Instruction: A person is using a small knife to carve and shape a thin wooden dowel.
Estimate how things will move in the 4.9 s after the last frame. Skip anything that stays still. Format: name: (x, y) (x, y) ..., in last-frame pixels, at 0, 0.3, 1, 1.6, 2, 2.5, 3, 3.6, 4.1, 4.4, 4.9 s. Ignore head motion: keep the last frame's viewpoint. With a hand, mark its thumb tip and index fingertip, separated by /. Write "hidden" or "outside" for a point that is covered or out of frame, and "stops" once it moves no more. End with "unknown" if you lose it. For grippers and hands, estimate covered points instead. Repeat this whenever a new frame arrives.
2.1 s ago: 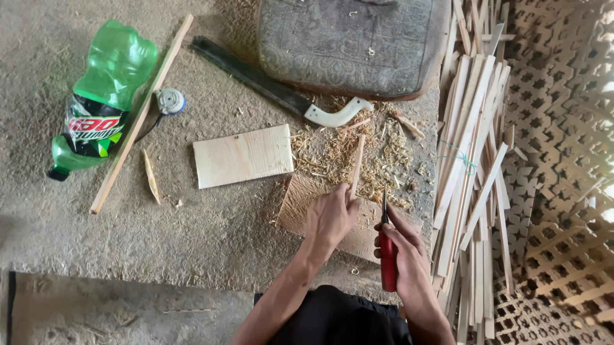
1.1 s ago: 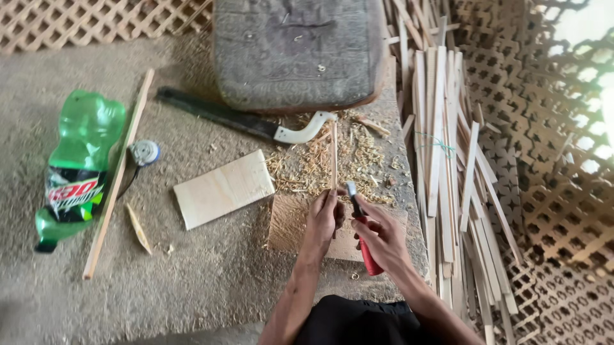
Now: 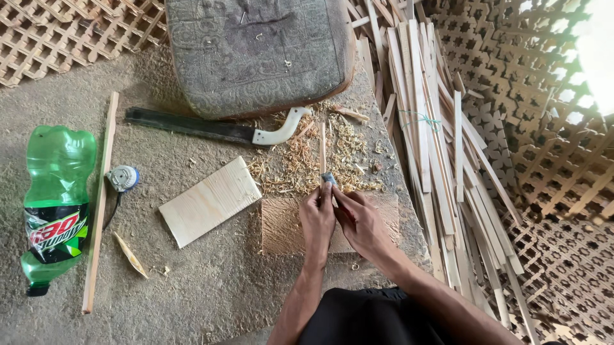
red-handled carving knife: (342, 211) (341, 207) (344, 216) (343, 208) (345, 205) (350, 204) (351, 215) (348, 205) (362, 206) (347, 215) (340, 212)
left hand: (328, 188)/(335, 193) (327, 185)/(336, 208) (327, 193)/(331, 196) (327, 193)/(337, 206) (330, 190)/(340, 211) (324, 187)/(335, 213) (325, 192)/(335, 206) (335, 192)/(343, 212) (324, 193)/(332, 190) (328, 189)/(338, 200) (334, 191)/(341, 213)
right hand: (339, 212)/(336, 193) (339, 210)/(334, 189) (339, 213)/(333, 193) (339, 211)/(333, 192) (342, 208)/(334, 185) (343, 205)/(340, 181) (342, 212)/(339, 193) (343, 206)/(337, 184) (355, 203)/(352, 175) (343, 205)/(336, 184) (342, 209)/(334, 190)

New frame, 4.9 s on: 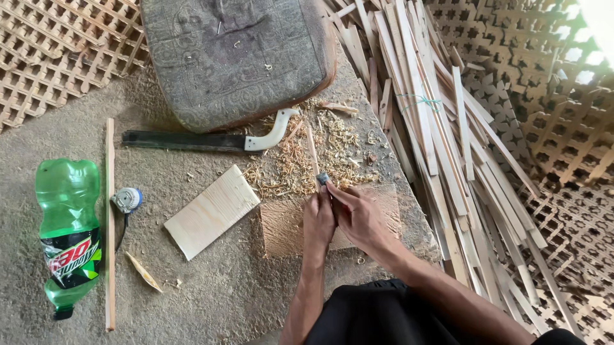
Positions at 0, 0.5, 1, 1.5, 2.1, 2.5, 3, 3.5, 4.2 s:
thin wooden dowel: (317, 172) (316, 174) (316, 171) (319, 182) (319, 176) (317, 175) (317, 175) (318, 187) (332, 188)
red-handled carving knife: (338, 208) (336, 207) (336, 204) (359, 196) (345, 216) (336, 212) (334, 209) (350, 211) (369, 193)
left hand: (328, 188)/(338, 209) (323, 191)/(336, 213) (320, 188)/(334, 217) (314, 189)/(333, 214) (323, 185)/(332, 204) (324, 194)/(335, 219) (320, 195)/(334, 226) (313, 196)/(331, 221) (334, 194)/(347, 218)
right hand: (339, 205)/(329, 186) (341, 208)/(329, 187) (341, 208)/(327, 185) (346, 184)/(344, 156) (339, 212)/(329, 191) (340, 213)/(326, 191) (340, 215)/(323, 188) (343, 210)/(330, 180) (358, 186)/(353, 161)

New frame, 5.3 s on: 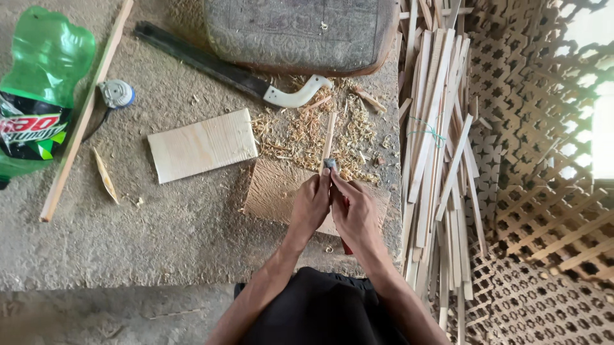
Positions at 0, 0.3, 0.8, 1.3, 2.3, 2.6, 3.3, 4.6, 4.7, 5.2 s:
thin wooden dowel: (325, 158) (321, 160) (320, 159) (315, 161) (315, 164) (312, 164) (313, 155) (312, 161) stops
red-handled carving knife: (340, 201) (335, 200) (333, 191) (334, 204) (335, 210) (329, 207) (331, 198) (329, 210) stops
left hand: (328, 171)/(330, 197) (324, 172)/(324, 202) (324, 172)/(323, 206) (317, 163)/(328, 180) (312, 166)/(328, 188) (316, 175)/(329, 189) (316, 170)/(329, 191) (304, 165)/(323, 186) (303, 159)/(324, 181) (300, 162)/(314, 181)
right hand: (340, 196)/(336, 173) (336, 195)/(332, 172) (334, 188)/(330, 163) (332, 195)/(325, 176) (330, 201)/(323, 183) (326, 196)/(319, 177) (331, 188)/(323, 166) (322, 195)/(316, 181) (327, 197)/(321, 177) (328, 197)/(319, 179)

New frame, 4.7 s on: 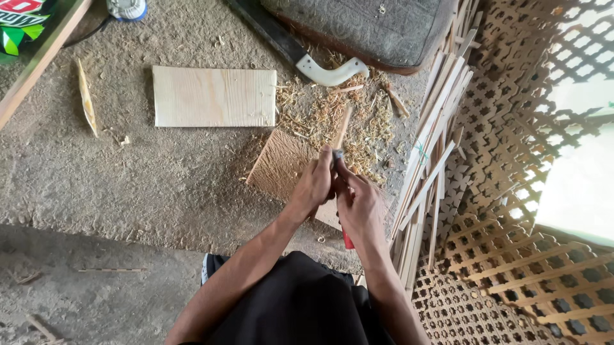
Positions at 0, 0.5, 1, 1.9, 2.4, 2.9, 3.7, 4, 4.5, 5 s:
red-handled carving knife: (342, 197) (347, 201) (345, 185) (354, 199) (355, 202) (352, 180) (354, 168) (354, 170) (358, 157) (365, 179)
left hand: (331, 142)/(341, 171) (325, 145)/(332, 168) (331, 153)/(338, 177) (325, 154)/(328, 171) (331, 163)/(328, 143) (326, 157)/(329, 146) (327, 158)/(329, 147) (332, 155)/(333, 144) (333, 160)/(332, 149) (329, 152)/(339, 147)
right hand: (344, 188)/(342, 166) (345, 188)/(339, 167) (348, 176)/(338, 152) (346, 183)/(343, 162) (353, 204)/(361, 174) (349, 178)/(350, 156) (352, 167)/(349, 146) (352, 167)/(349, 148) (354, 169)/(352, 144) (360, 169)/(363, 148)

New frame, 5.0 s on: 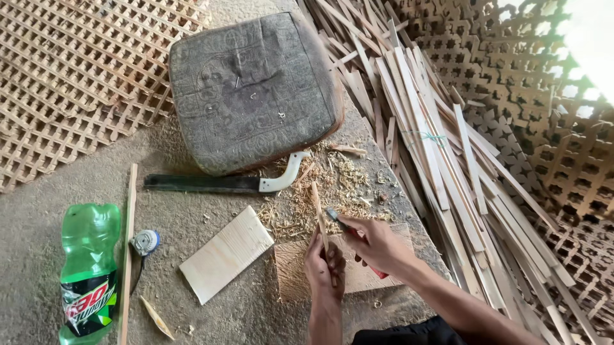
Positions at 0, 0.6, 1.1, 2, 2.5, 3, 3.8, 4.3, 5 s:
thin wooden dowel: (323, 232) (325, 223) (326, 235) (322, 262) (321, 229) (322, 196) (318, 170) stops
red-handled carving knife: (355, 240) (342, 219) (372, 242) (402, 293) (422, 278) (431, 260) (332, 166) (334, 158) (329, 167)
left hand: (318, 237)/(326, 224) (326, 237)/(325, 220) (318, 247)/(313, 229) (330, 298)/(318, 279) (318, 232)/(311, 220) (322, 176)/(314, 176) (318, 144)/(315, 165) (316, 142)/(313, 157) (315, 140)/(314, 148)
right hand: (342, 237)/(337, 216) (339, 214)/(333, 207) (358, 248)/(356, 216) (405, 310)/(385, 259) (441, 316)/(415, 266) (439, 270)/(433, 244) (324, 166)/(324, 138) (334, 157)/(334, 128) (326, 170)/(332, 143)

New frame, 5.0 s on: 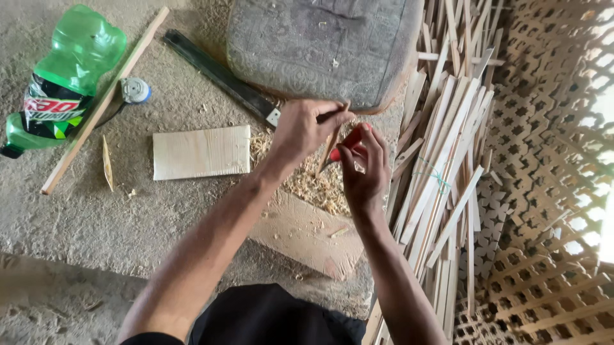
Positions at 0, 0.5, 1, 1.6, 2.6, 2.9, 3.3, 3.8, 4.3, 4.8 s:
thin wooden dowel: (332, 142) (330, 135) (329, 143) (282, 208) (318, 230) (317, 224) (314, 230) (303, 216) stops
red-handled carving knife: (344, 147) (332, 152) (336, 157) (355, 228) (327, 246) (328, 255) (342, 248) (323, 238) (320, 234) (319, 228)
left hand: (351, 114)/(344, 120) (341, 122)/(337, 121) (340, 120)/(335, 124) (267, 224)/(266, 208) (291, 251)/(297, 231) (314, 240)/(304, 225) (320, 233)/(316, 221) (304, 210)/(310, 219) (308, 212)/(306, 225) (309, 205)/(310, 226)
right hand: (339, 148)/(363, 127) (320, 163)/(335, 142) (326, 168)/(340, 145) (362, 251)/(369, 228) (329, 266)/(332, 246) (329, 265)/(323, 252) (342, 254)/(348, 231) (321, 245)/(324, 222) (319, 241)/(317, 223) (314, 235)/(316, 209)

